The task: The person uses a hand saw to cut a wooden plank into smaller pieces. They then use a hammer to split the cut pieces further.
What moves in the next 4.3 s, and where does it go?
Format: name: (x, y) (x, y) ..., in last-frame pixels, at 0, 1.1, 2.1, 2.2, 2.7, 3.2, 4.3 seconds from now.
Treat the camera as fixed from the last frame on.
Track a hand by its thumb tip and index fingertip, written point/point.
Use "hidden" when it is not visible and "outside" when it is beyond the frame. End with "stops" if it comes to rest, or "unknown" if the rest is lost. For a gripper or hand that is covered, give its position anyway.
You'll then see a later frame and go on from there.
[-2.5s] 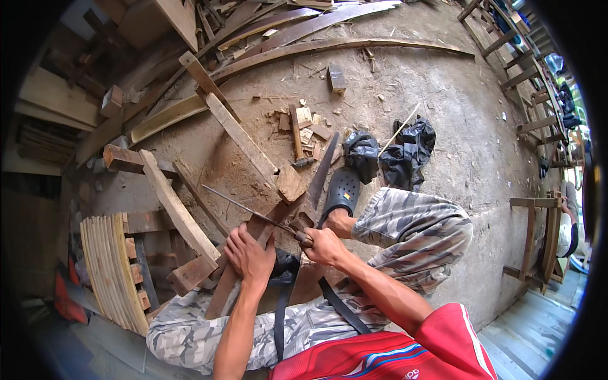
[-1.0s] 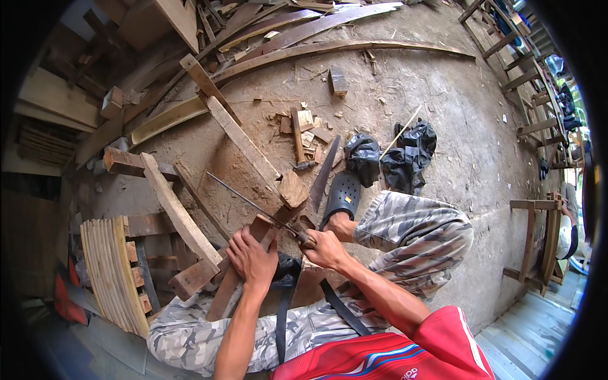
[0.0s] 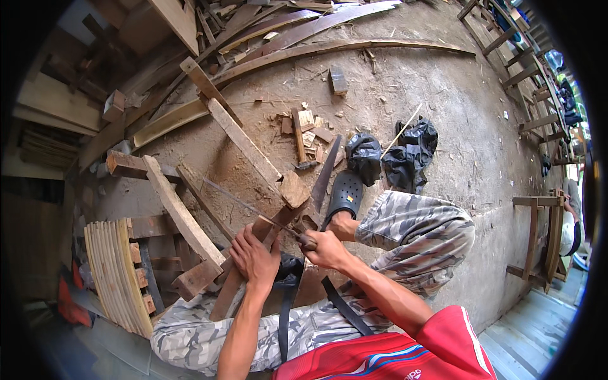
left hand: (276, 239)/(247, 226) (275, 238)/(247, 225) (271, 234)/(253, 221) (265, 228)/(252, 221) stops

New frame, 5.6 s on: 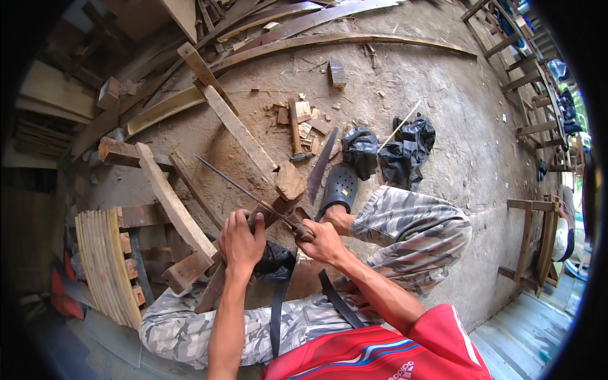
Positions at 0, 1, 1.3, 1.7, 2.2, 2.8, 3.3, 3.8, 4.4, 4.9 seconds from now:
machete with wooden handle: (253, 196) (262, 187) (263, 186) (255, 196) (256, 195) (251, 193) (256, 178) (266, 174) (273, 148) (328, 138)
short dark brown wooden plank: (234, 256) (234, 257) (234, 256) (235, 255) (234, 256) (233, 257) (231, 255) (231, 250) (225, 250) (195, 246)
left hand: (260, 216)/(248, 215) (261, 215)/(248, 214) (259, 216)/(247, 215) (259, 215)/(247, 215) (259, 215)/(247, 215) (259, 215)/(247, 215) (275, 217)/(268, 198) (270, 223)/(249, 203) (154, 218)/(180, 199) (99, 244)/(122, 212)
right hand: (299, 239)/(303, 233) (299, 236)/(304, 230) (299, 234)/(306, 231) (298, 237)/(303, 233) (299, 238)/(303, 233) (297, 238)/(301, 232) (296, 228)/(310, 227) (296, 231)/(313, 231) (300, 243)/(313, 229) (313, 246)/(325, 222)

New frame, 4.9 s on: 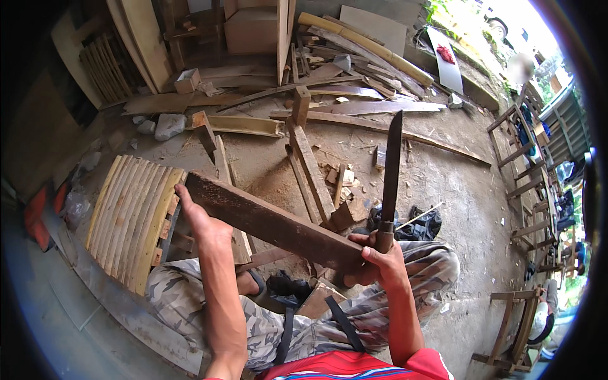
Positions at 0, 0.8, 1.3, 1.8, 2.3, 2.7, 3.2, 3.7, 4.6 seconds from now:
machete with wooden handle: (390, 185) (376, 214) (372, 210) (367, 215) (364, 218) (365, 217) (365, 218) (393, 208) (364, 191)
short dark brown wooden plank: (274, 224) (256, 233) (241, 250) (262, 245) (278, 246) (288, 248) (286, 254) (242, 224) (236, 225)
left hand: (173, 181)/(197, 174) (159, 213)/(181, 191) (135, 239)/(161, 224) (163, 226)/(197, 217) (170, 242)/(220, 218) (173, 258)/(234, 226) (172, 278)/(228, 230) (139, 225)/(160, 207) (140, 222)/(158, 218)
right hand: (363, 249)/(368, 241) (359, 238)/(356, 233) (353, 245)/(353, 238) (345, 251)/(345, 242) (344, 252)/(335, 234) (346, 252)/(336, 237) (346, 254)/(344, 244) (366, 242)/(363, 223) (316, 233)/(320, 227)

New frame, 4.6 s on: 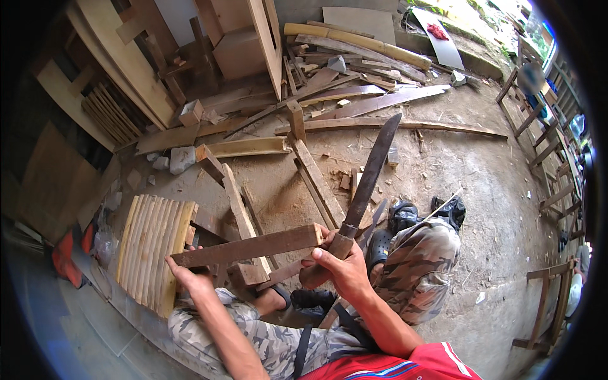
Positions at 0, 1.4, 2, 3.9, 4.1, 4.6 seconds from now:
machete with wooden handle: (361, 199) (368, 215) (342, 204) (343, 198) (342, 210) (339, 205)
short dark brown wooden plank: (247, 249) (298, 240) (293, 244) (291, 245) (291, 246) (291, 241)
left hand: (163, 255)/(180, 249) (329, 250)/(311, 208) (326, 245)/(310, 225) (323, 246)/(305, 227) (323, 246)/(306, 227) (322, 241)/(305, 222)
right hand: (317, 248)/(322, 242) (372, 267)/(378, 260) (364, 269)/(371, 261) (360, 266)/(367, 260) (360, 268)/(366, 260) (358, 263)/(363, 255)

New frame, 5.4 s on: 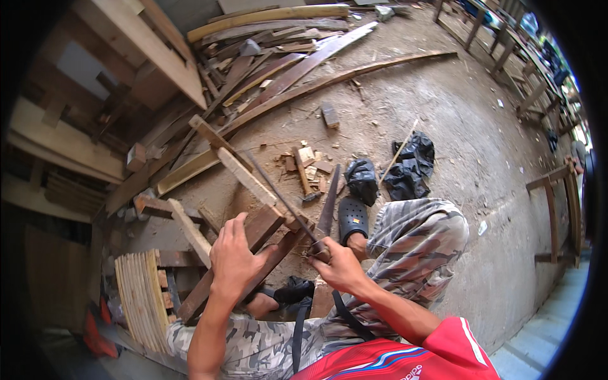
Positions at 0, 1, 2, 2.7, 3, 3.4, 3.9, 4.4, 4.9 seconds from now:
machete with wooden handle: (288, 206) (309, 161) (258, 234) (301, 263) (315, 253) (323, 265) (325, 259) (325, 261) (291, 224)
short dark brown wooden plank: (231, 263) (237, 271) (216, 311) (242, 310) (246, 317) (249, 319) (249, 320) (248, 318) (218, 317)
left hand: (271, 249)/(243, 216) (211, 283)/(229, 267) (236, 324)/(219, 298) (266, 311)/(228, 302) (256, 302)/(217, 300) (257, 306)/(215, 303) (257, 306)/(215, 304) (258, 306)/(214, 303) (239, 308)/(193, 293)
right hand: (310, 258)/(318, 250) (317, 227)/(323, 230) (303, 275)/(308, 260) (332, 269)/(333, 254) (341, 260)/(348, 244) (349, 256)/(352, 247) (353, 251)/(354, 243) (353, 251)/(354, 244) (355, 248)/(351, 235)

